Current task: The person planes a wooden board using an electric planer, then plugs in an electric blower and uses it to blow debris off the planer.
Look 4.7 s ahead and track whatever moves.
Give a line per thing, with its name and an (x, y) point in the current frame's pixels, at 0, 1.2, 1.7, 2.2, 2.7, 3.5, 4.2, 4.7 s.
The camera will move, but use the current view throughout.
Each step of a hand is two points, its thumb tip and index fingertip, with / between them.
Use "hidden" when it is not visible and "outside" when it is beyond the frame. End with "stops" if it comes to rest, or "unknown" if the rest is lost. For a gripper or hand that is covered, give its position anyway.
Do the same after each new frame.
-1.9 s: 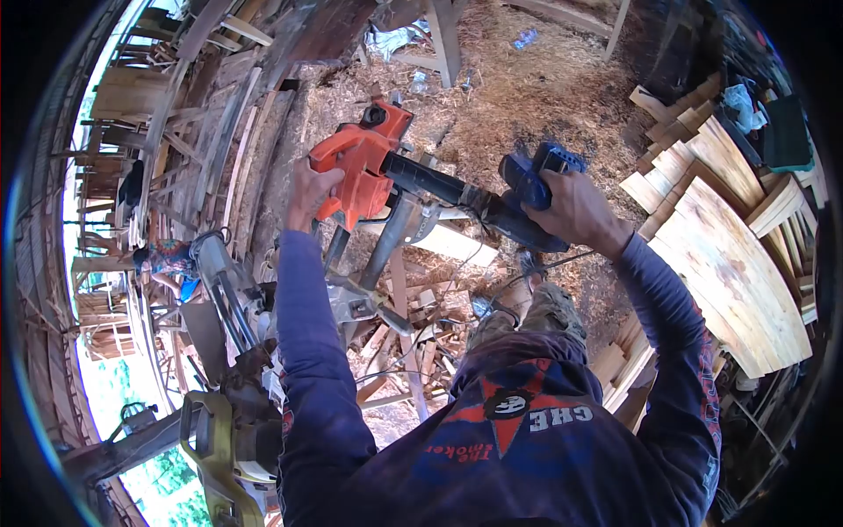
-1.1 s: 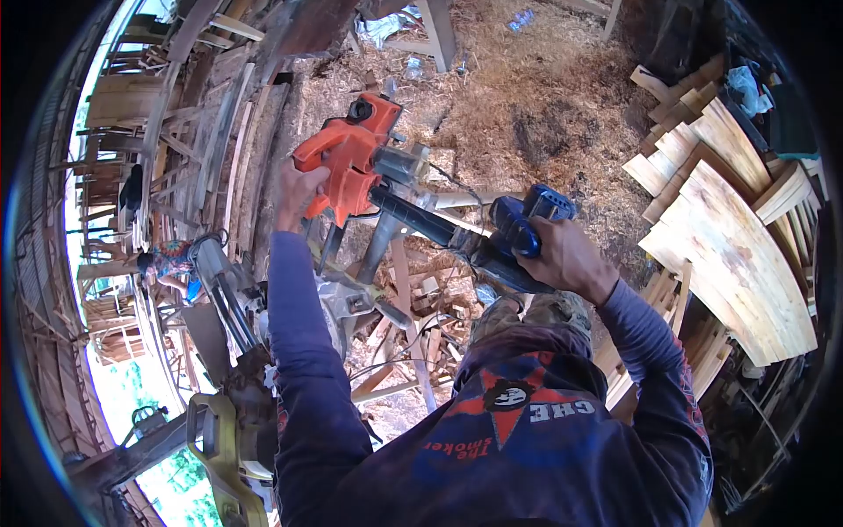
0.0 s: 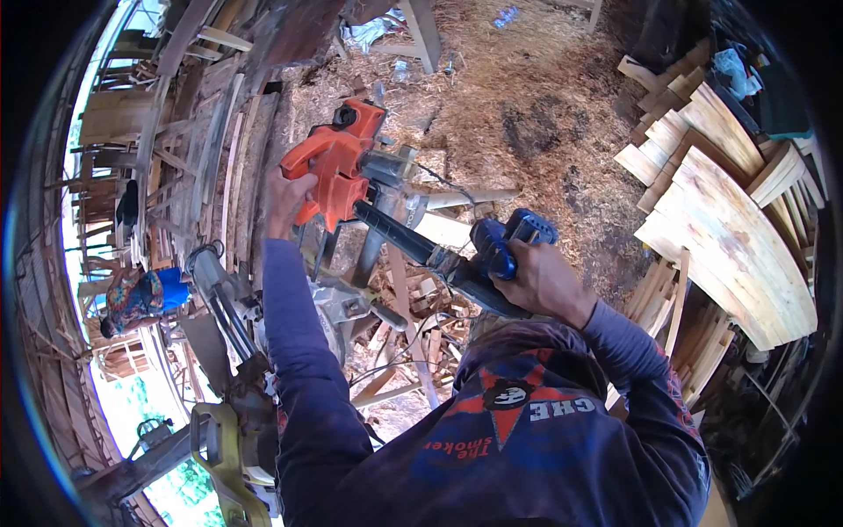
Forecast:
orange electric planer: (335, 163) (276, 253) (203, 148) (275, 61) (433, 91) (467, 497) (574, 495) (573, 501)
blue blower with black nozzle: (479, 261) (554, 309) (598, 295) (600, 235) (615, 284) (571, 472) (574, 493) (559, 522)
left hand: (312, 176)/(314, 163) (282, 292)/(258, 281) (196, 175)/(180, 174) (262, 72)/(249, 73) (414, 118)/(399, 124) (480, 508)/(477, 504) (590, 497)/(592, 493) (586, 507)/(576, 505)
right hand: (501, 277)/(513, 261) (606, 323)/(599, 290) (634, 316)/(633, 289) (627, 254)/(631, 240) (651, 299)/(651, 278) (588, 478)/(588, 469) (575, 498)/(561, 504) outside

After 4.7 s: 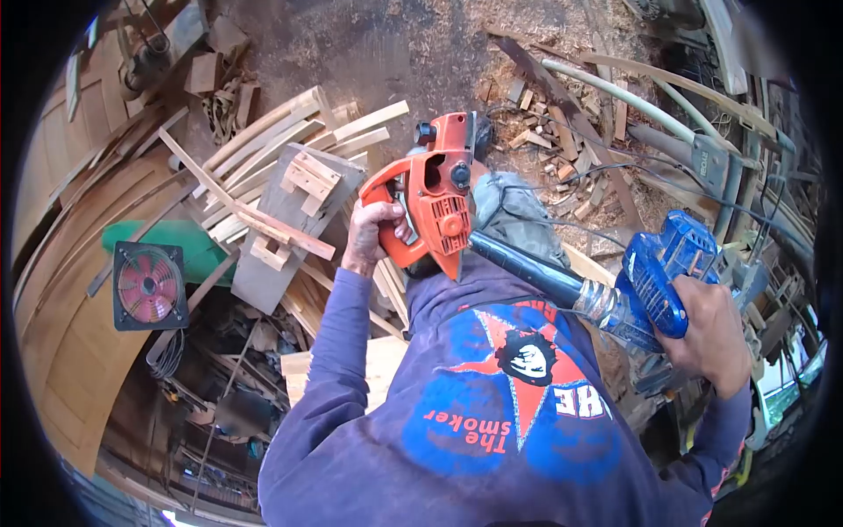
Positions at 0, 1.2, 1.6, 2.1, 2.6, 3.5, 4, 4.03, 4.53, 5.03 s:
orange electric planer: (432, 198) (397, 155) (403, 146) (407, 120) (404, 104) (412, 75) (418, 63) (417, 64) (421, 78) (428, 68)
blue blower with black nozzle: (630, 292) outside outside outside outside hidden hidden hidden (744, 37) (751, 53)
left hand: (394, 207)/(401, 189) (357, 146)/(376, 137) (363, 142)/(383, 131) (374, 114)/(381, 115) (357, 103)/(364, 102) (359, 84)/(365, 81) (370, 69)/(380, 67) (370, 70)/(379, 68) (373, 78)/(376, 75) (383, 63)/(389, 60)
right hand: (662, 325)/(676, 300) outside unknown

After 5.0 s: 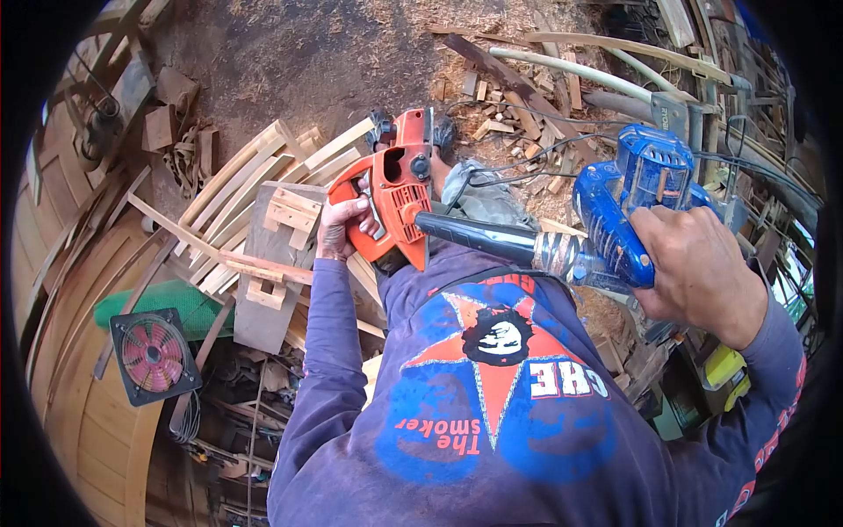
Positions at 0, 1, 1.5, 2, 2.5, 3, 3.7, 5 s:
orange electric planer: (393, 194) (393, 186) (392, 185) (393, 180) (394, 175) (385, 171) hidden (387, 167)
blue blower with black nozzle: (606, 221) (613, 212) (623, 203) (627, 191) (619, 200) (636, 177) (633, 170) (635, 178)
right hand: (651, 281)/(655, 240) (659, 280)/(668, 238) (668, 274)/(676, 231) (671, 257)/(677, 214) (673, 276)/(679, 229) (690, 250)/(695, 203) (690, 237)/(694, 191) (688, 243)/(690, 200)

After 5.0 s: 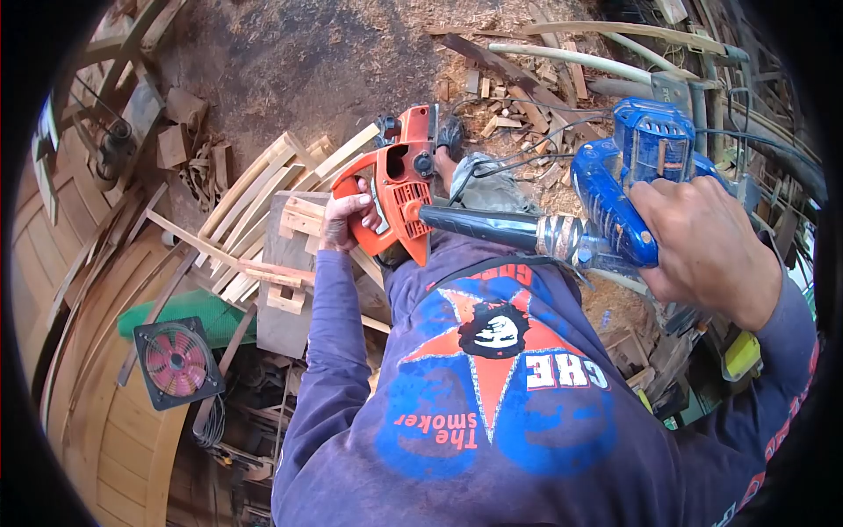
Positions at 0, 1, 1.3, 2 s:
orange electric planer: (394, 188) (370, 183) (360, 192) (362, 180)
blue blower with black nozzle: (609, 200) (608, 237) (593, 260) (592, 261)
left hand: (364, 198)/(363, 186) (352, 219)/(355, 207) (350, 238)/(352, 239) (349, 218)/(337, 209)
right hand: (660, 257)/(660, 220) (644, 297)/(651, 252) (634, 321)/(643, 267) (624, 314)/(637, 268)

